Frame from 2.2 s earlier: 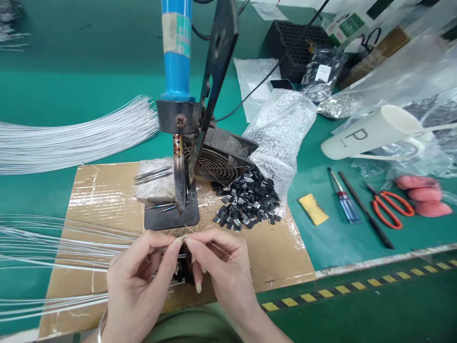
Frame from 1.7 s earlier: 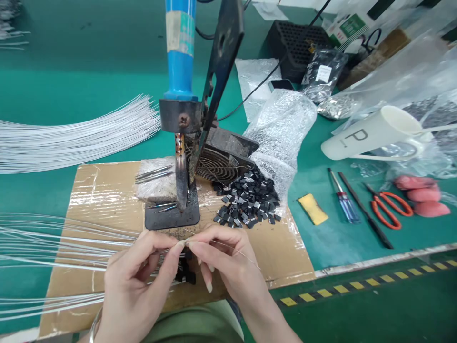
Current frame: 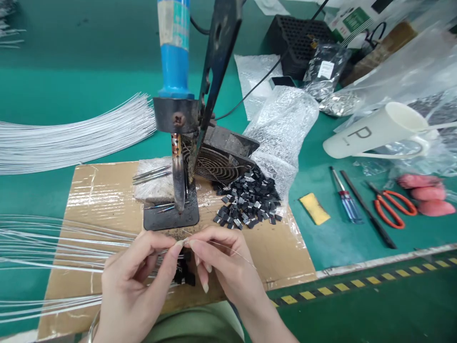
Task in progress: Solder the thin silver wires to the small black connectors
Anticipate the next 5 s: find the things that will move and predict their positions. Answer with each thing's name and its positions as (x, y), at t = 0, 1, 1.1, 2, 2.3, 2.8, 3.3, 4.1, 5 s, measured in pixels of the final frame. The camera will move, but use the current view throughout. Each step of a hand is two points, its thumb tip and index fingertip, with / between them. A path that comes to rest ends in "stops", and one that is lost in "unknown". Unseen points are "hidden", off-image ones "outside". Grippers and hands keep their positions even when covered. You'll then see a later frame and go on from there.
thin solder wire: (230, 250) (222, 253) (222, 253) (249, 244) (255, 242) (244, 250) (237, 253) (234, 250) (232, 260)
pair of thin silver wires: (159, 252) (156, 249) (156, 249) (155, 247) (154, 247) (155, 246) (157, 248) (157, 247) (157, 236)
small black connector: (222, 222) (222, 222) (222, 222) (222, 222) (221, 221) (198, 231) (187, 236) (188, 236) (185, 226)
left hand: (175, 246)/(173, 255) (173, 244)/(176, 251) (174, 243)/(176, 249) (170, 242)/(171, 245) (170, 241)/(170, 246) (172, 240)/(171, 242) (177, 244)/(178, 248) (180, 244)/(179, 252) (177, 228)/(177, 235)
right hand: (191, 242)/(188, 249) (192, 239)/(186, 244) (190, 240)/(184, 243) (222, 212)/(221, 215) (224, 215)/(222, 215) (198, 233)/(195, 231) (189, 238)/(184, 234) (189, 237)/(183, 234) (215, 235)/(212, 249)

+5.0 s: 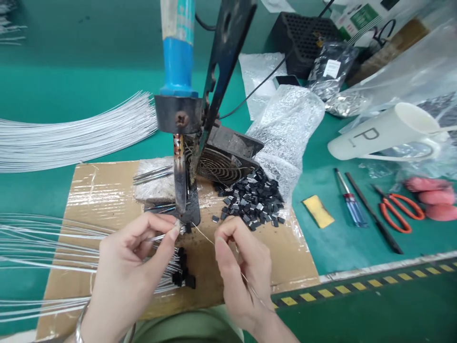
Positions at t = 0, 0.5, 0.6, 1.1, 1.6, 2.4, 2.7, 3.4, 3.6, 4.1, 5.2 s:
pair of thin silver wires: (157, 237) (154, 230) stops
small black connector: (186, 229) (184, 220) stops
left hand: (178, 230)/(178, 237) (175, 227)/(175, 230) (175, 225)/(174, 227) (175, 222)/(176, 225) (174, 221)/(176, 223) (174, 222)/(174, 223) (174, 221)/(173, 223) (172, 223)/(173, 225) (173, 224)/(172, 226) stops
right hand: (217, 238)/(214, 252) (201, 240)/(208, 254) (202, 238)/(208, 252) (200, 235)/(208, 249) (200, 236)/(207, 250) (198, 235)/(206, 248) (197, 235)/(205, 248) (198, 232)/(204, 245) (198, 234)/(204, 246) (197, 233)/(204, 246) (195, 234)/(200, 248)

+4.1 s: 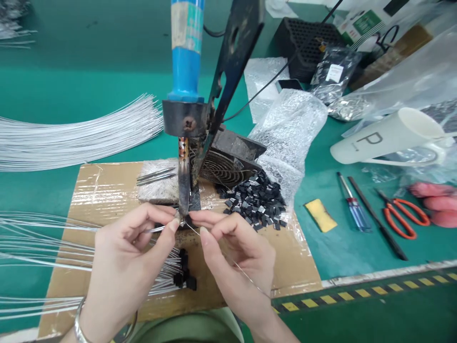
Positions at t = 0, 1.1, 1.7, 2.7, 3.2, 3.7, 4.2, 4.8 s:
left hand: (177, 225)/(176, 227) (175, 225)/(177, 229) (174, 226)/(177, 228) (175, 228)/(178, 232) (174, 227)/(178, 232) (176, 227)/(177, 232) (175, 224)/(178, 230) (172, 229)/(172, 236)
right hand: (199, 234)/(206, 248) (197, 235)/(202, 249) (197, 234)/(202, 249) (198, 233)/(201, 247) (197, 233)/(200, 247) (197, 233)/(200, 249) (197, 234)/(198, 248) (214, 230)/(217, 244)

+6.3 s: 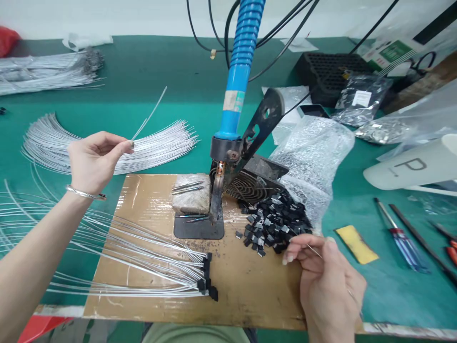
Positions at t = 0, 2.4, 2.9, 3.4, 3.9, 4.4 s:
thin solder wire: (320, 255) (266, 282) (252, 283) (275, 268) (253, 268) (249, 266)
pair of thin silver wires: (141, 128) (170, 241) (201, 264) (191, 254) stops
right hand: (328, 239)/(295, 242) (237, 268)/(240, 287) (221, 269)/(224, 284) (257, 244)/(236, 256) (222, 247)/(213, 248) (216, 253)/(214, 255)

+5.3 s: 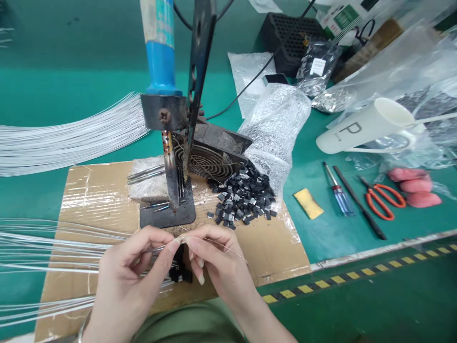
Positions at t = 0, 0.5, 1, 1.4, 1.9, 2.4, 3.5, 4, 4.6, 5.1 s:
thin solder wire: (218, 243) (219, 246) (217, 246) (217, 247) (218, 247) (220, 241) (238, 243) (243, 248) (235, 245) (229, 248)
small black connector: (210, 214) (210, 214) (210, 214) (210, 214) (210, 214) (210, 214) (210, 214) (211, 215) (192, 236) (183, 237)
left hand: (172, 244)/(171, 252) (171, 241)/(171, 246) (170, 238)/(171, 242) (171, 241)/(171, 245) (172, 243)/(170, 248) (171, 248)/(172, 255) (170, 241)/(168, 240) (170, 240)/(168, 243) (171, 238)/(169, 245) (176, 244)/(173, 251)
right hand: (187, 239)/(183, 246) (188, 236)/(184, 242) (182, 237)/(178, 236) (183, 238)/(180, 238) (184, 240)/(183, 244) (185, 245)/(187, 250) (205, 223)/(199, 221) (216, 214)/(213, 217) (194, 226)/(194, 227) (182, 231)/(186, 239)

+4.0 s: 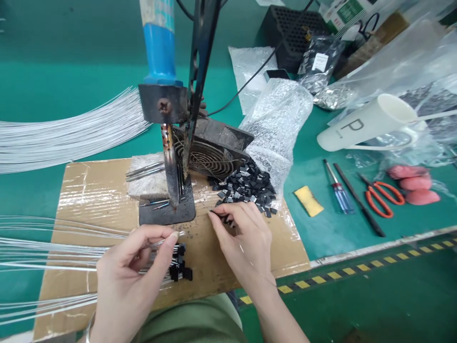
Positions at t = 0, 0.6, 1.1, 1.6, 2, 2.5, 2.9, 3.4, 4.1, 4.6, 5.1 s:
thin solder wire: (243, 246) (236, 243) (229, 245) (225, 247) (223, 241) (225, 249) stops
pair of thin silver wires: (153, 245) (152, 244) (153, 248) (154, 248) (154, 241) (152, 232) (150, 227) (148, 223) stops
small black connector: (211, 212) (192, 234) (183, 235) (184, 236) (185, 229) (182, 218) (179, 214) stops
left hand: (170, 238)/(168, 241) (170, 236)/(169, 243) (175, 242)/(172, 249) (178, 240)/(179, 252) (174, 232)/(173, 243) (171, 225)/(171, 234) (169, 219)/(171, 227) (169, 215)/(170, 223) (168, 212)/(169, 219) (167, 214)/(169, 221) (166, 217)/(169, 221)
right hand: (216, 211)/(213, 215) (194, 224)/(195, 225) (182, 229)/(186, 236) (184, 230)/(184, 238) (221, 225)/(199, 209) (206, 229)/(206, 242) (197, 229)/(201, 243) (192, 227)/(200, 239) stops

